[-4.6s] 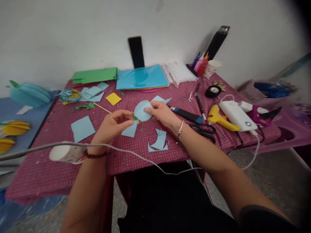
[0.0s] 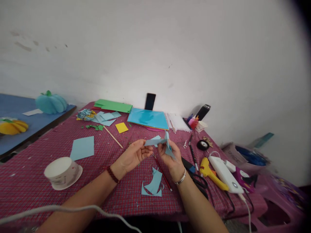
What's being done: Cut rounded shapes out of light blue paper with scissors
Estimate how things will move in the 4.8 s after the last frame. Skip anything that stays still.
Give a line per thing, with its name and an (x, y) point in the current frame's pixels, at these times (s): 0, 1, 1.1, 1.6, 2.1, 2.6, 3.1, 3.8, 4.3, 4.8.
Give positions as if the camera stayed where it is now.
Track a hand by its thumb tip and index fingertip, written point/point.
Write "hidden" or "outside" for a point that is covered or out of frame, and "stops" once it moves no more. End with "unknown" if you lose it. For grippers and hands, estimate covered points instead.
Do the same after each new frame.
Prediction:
light blue paper circle: (168, 145) (168, 145) (167, 146) (167, 146) (166, 146) (166, 146) (159, 142) (157, 141) (160, 140) (168, 138)
light blue rectangular paper sheet: (169, 148) (167, 150) (168, 150) (168, 151) (167, 151) (167, 152) (155, 147) (156, 147) (156, 147) (153, 144)
light blue rectangular paper sheet: (154, 142) (154, 146) (153, 149) (156, 152) (154, 151) (154, 150) (147, 145) (139, 140) (149, 146) (147, 143)
left hand: (145, 142)/(146, 143) (146, 146)/(148, 145) (144, 143)/(148, 146) (148, 149)/(149, 147) (144, 145)/(149, 145) (149, 151)/(150, 144) unknown
right hand: (165, 140)/(169, 140) (166, 142)/(167, 144) (166, 143)/(167, 145) (166, 143)/(166, 145) (165, 142)/(165, 145) (165, 142)/(165, 144) (160, 142)/(161, 141) (160, 139)/(162, 145) (160, 139)/(162, 145) (171, 136)/(168, 135)

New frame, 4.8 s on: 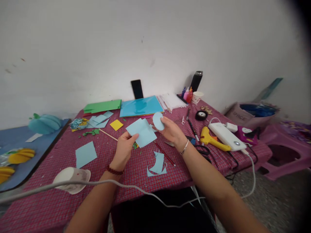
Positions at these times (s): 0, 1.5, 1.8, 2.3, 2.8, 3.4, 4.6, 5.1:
light blue paper circle: (158, 121) (145, 142) (142, 148) (145, 140) (150, 130) (144, 139) (149, 130) (144, 141)
light blue rectangular paper sheet: (146, 131) (141, 130) (135, 133) (143, 138) (141, 134) (146, 143) (150, 136) (150, 146)
light blue rectangular paper sheet: (139, 133) (140, 128) (134, 131) (141, 137) (141, 134) (146, 143) (150, 136) (150, 146)
left hand: (139, 134)/(138, 131) (136, 133)/(134, 127) (141, 135)/(140, 133) (138, 133)/(140, 130) (138, 134)/(138, 137) (135, 134)/(136, 144) (147, 137)/(148, 141) (148, 146)/(148, 145)
right hand: (160, 118)/(157, 119) (146, 136)/(148, 140) (142, 144)/(148, 147) (145, 135)/(150, 139) (152, 127)/(153, 130) (145, 134)/(148, 137) (151, 127)/(153, 130) (144, 137)/(148, 139)

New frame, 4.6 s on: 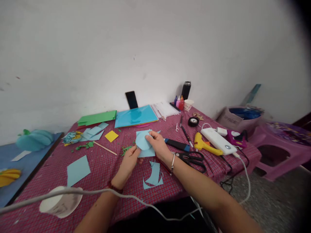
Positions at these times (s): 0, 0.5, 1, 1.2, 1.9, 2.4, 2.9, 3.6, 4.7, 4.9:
light blue paper circle: (143, 140) (139, 152) (145, 138) (152, 132) (143, 146) stops
light blue rectangular paper sheet: (145, 146) (146, 156) (125, 139) (131, 141) (141, 145) (141, 147) (143, 148) stops
light blue rectangular paper sheet: (145, 146) (146, 156) (125, 139) (131, 141) (141, 145) (141, 147) (143, 148) stops
left hand: (142, 147)/(143, 151) (143, 157)/(144, 156) (126, 142)/(126, 144) (132, 145)/(132, 145) (137, 147)/(136, 149) (135, 144)/(135, 149) (138, 145)/(140, 148) (138, 146)/(140, 147) (140, 146)/(143, 148) (135, 144)/(142, 145)
right hand: (146, 136)/(147, 140) (139, 147)/(143, 150) (148, 134)/(149, 137) (154, 128)/(154, 130) (144, 141)/(147, 145) stops

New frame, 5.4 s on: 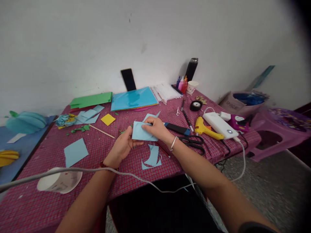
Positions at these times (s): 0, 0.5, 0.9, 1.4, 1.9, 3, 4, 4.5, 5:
light blue paper circle: (142, 131) (142, 131) (142, 131) (140, 130) (139, 130) (136, 125) (136, 125) (135, 125) (138, 129)
light blue rectangular paper sheet: (144, 131) (144, 132) (144, 132) (142, 131) (141, 131) (136, 125) (135, 125) (135, 125) (140, 130)
light blue rectangular paper sheet: (144, 131) (144, 132) (144, 132) (142, 131) (141, 131) (136, 125) (135, 125) (135, 125) (140, 130)
left hand: (134, 128)/(140, 129) (136, 129)/(141, 129) (135, 128)/(141, 128) (138, 130)/(140, 132) (135, 130)/(138, 130) (130, 126)/(134, 126) (131, 126)/(131, 125) (130, 126)/(129, 126) (136, 130)/(136, 129)

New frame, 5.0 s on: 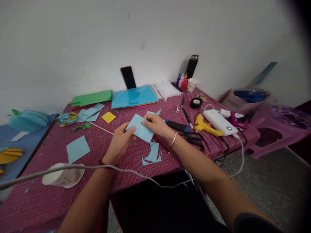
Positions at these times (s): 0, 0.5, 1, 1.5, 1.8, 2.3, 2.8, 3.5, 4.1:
light blue paper circle: (138, 126) (138, 123) (138, 124) (138, 129) (130, 123) (127, 122) (126, 121) (130, 121) (131, 121)
light blue rectangular paper sheet: (140, 127) (140, 126) (140, 127) (141, 131) (132, 123) (129, 121) (128, 121) (131, 122) (132, 121)
light blue rectangular paper sheet: (140, 127) (140, 126) (140, 127) (141, 131) (132, 123) (129, 121) (128, 121) (131, 122) (132, 121)
left hand: (136, 127)/(136, 126) (139, 128)/(137, 131) (140, 131)/(139, 131) (136, 129)/(136, 127) (126, 125)/(124, 125) (121, 123)/(121, 124) (123, 123)/(124, 122) (129, 124)/(130, 123) (131, 124)/(131, 122)
right hand: (141, 123)/(144, 125) (142, 120)/(147, 123) (140, 122)/(142, 123) (140, 127)/(144, 129) (144, 117)/(145, 120) outside/(148, 227) (135, 122)/(141, 125) (138, 122)/(145, 125) (138, 122)/(140, 123)

